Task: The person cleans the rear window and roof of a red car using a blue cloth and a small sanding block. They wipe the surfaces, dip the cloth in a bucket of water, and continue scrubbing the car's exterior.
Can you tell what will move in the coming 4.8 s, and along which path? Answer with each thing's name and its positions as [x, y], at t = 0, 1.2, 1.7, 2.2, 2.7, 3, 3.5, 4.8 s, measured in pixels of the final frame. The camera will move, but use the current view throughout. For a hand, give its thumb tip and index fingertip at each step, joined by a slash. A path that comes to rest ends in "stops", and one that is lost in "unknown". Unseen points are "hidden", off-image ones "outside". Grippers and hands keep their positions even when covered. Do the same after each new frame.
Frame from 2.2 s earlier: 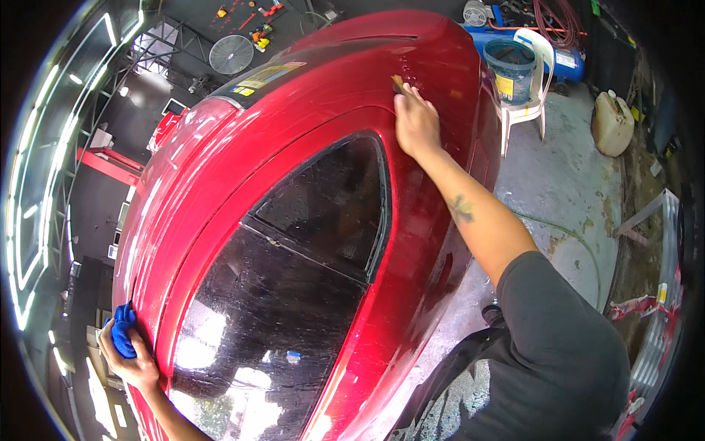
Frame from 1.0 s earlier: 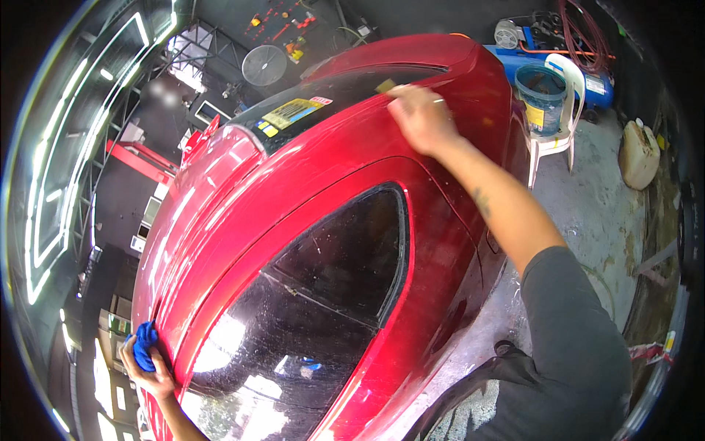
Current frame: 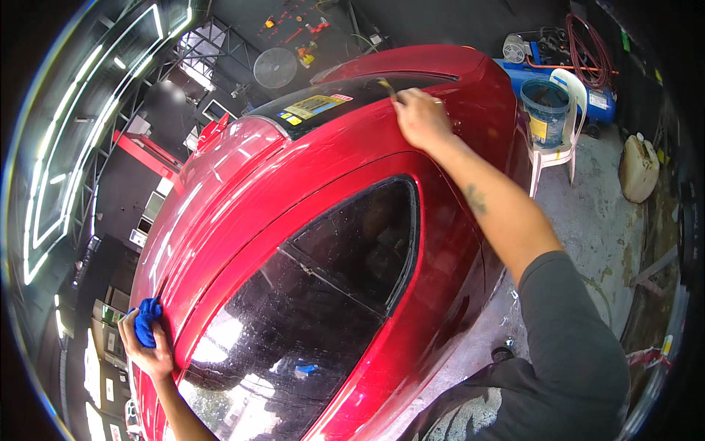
blue cloth: [148, 321] [148, 318] [143, 324] [259, 199] [427, 108] [420, 114] [248, 173] [181, 240]
small black sanding block: [390, 90] [227, 214] [269, 199] [473, 150] [565, 287] [560, 262] [456, 132] hidden
left hand: [151, 325]/[136, 312] [150, 323]/[136, 310] [148, 328]/[134, 315] [284, 205]/[256, 185] [462, 129]/[465, 121] [447, 145]/[450, 127] [263, 169]/[242, 165] [188, 240]/[174, 240]
right hand: [382, 114]/[385, 108] [257, 207]/[250, 191] [303, 196]/[288, 167] [470, 157]/[463, 144] [568, 288]/[572, 280] [560, 265]/[564, 256] [460, 153]/[459, 119] [410, 126]/[406, 111]

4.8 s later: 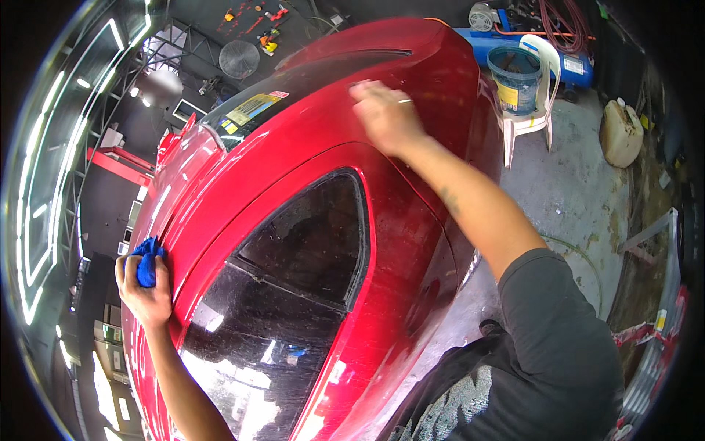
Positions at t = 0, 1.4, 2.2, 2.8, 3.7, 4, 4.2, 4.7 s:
small black sanding block: hidden [370, 114] [258, 182] [278, 149] [313, 85] [348, 69] [244, 144] [190, 210]
right hand: [355, 110]/[351, 94] [361, 122]/[357, 95] [264, 180]/[262, 157] [272, 148]/[287, 133] [317, 100]/[322, 92] [336, 85]/[345, 82] [269, 143]/[273, 130] [217, 199]/[210, 190]

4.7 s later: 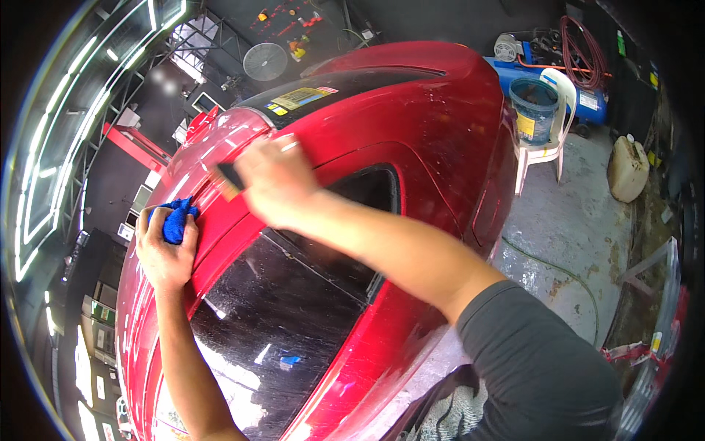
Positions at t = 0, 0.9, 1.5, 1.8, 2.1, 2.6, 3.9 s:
small black sanding block: [227, 180] [379, 110] [253, 224] [385, 151] [286, 211] hidden hidden
left hand: [184, 220]/[170, 215] [183, 214]/[168, 211] [185, 209]/[168, 206] [189, 207]/[169, 198] [185, 210]/[167, 203] [184, 212]/[168, 206] [178, 221]/[164, 217]
right hand: [257, 173]/[251, 163] [352, 120]/[355, 107] [262, 226]/[255, 190] [354, 157]/[359, 145] [288, 205]/[289, 180] [372, 154]/[374, 144] [368, 128]/[369, 121]

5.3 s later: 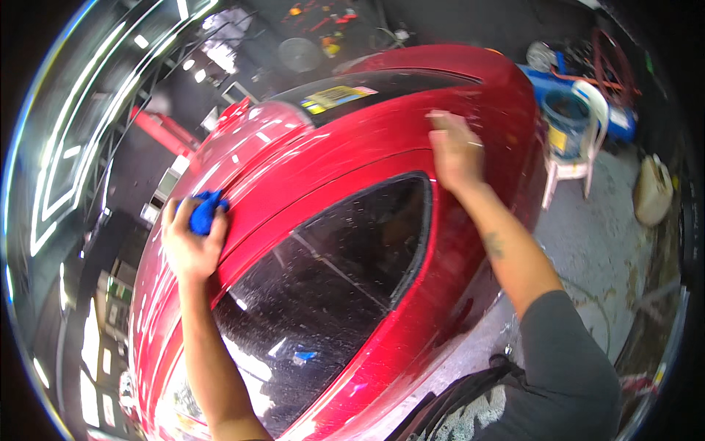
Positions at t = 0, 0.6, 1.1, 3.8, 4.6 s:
blue cloth: [206, 212] [202, 231] [316, 136] [170, 241] [173, 258]
small black sanding block: hidden [453, 137] hidden outside [589, 325]
left hand: [220, 205]/[205, 200] [215, 236]/[198, 228] [368, 149]/[361, 131] [187, 230]/[167, 222] [187, 242]/[168, 241]
right hand: [431, 136]/[435, 124] [445, 158]/[446, 142] [568, 374]/[568, 383] outside [596, 317]/[586, 325]

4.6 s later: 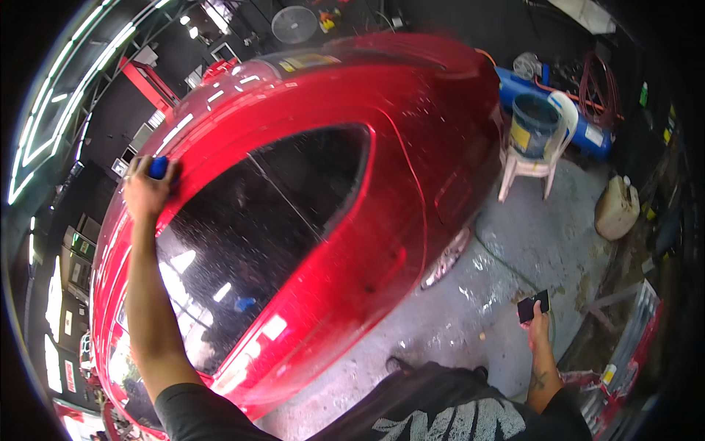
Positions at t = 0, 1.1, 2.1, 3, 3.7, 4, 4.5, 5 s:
blue cloth: [159, 168] [121, 229] [122, 233] [123, 229] [118, 234] stops
small black sanding block: [533, 306] [292, 89] [272, 96] [186, 180] [298, 130] [212, 179] [221, 174] hidden
left hand: [174, 154]/[157, 153] [122, 220]/[115, 228] [124, 227]/[117, 231] [124, 222]/[117, 226] [121, 224]/[114, 229] [127, 219]/[119, 223] [124, 220]/[115, 224] [121, 223]/[113, 226]
right hand: [540, 300]/[530, 307] [302, 93]/[300, 85] [272, 102]/[276, 94] [196, 172]/[191, 160] [278, 140]/[276, 122] [228, 175]/[217, 149] [237, 165]/[227, 146] [307, 125]/[308, 112]

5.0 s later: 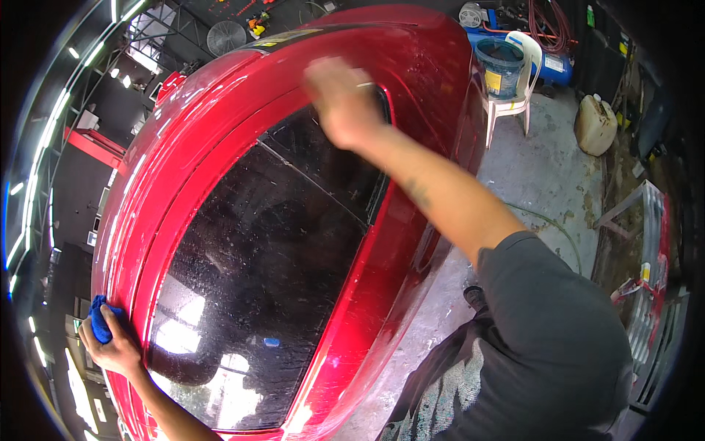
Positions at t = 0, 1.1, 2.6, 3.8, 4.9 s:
blue cloth: [101, 319] [99, 329] [101, 322] [108, 380] [109, 373]
small black sanding block: hidden [279, 86] [183, 140] [172, 219] [148, 229]
left hand: [99, 305]/[92, 312] [96, 317]/[93, 324] [99, 312]/[96, 319] [103, 371]/[99, 376] [105, 363]/[101, 371]
right hand: [302, 102]/[301, 85] [299, 88]/[299, 64] [201, 126]/[213, 114] [173, 222]/[165, 197] [148, 238]/[143, 214]

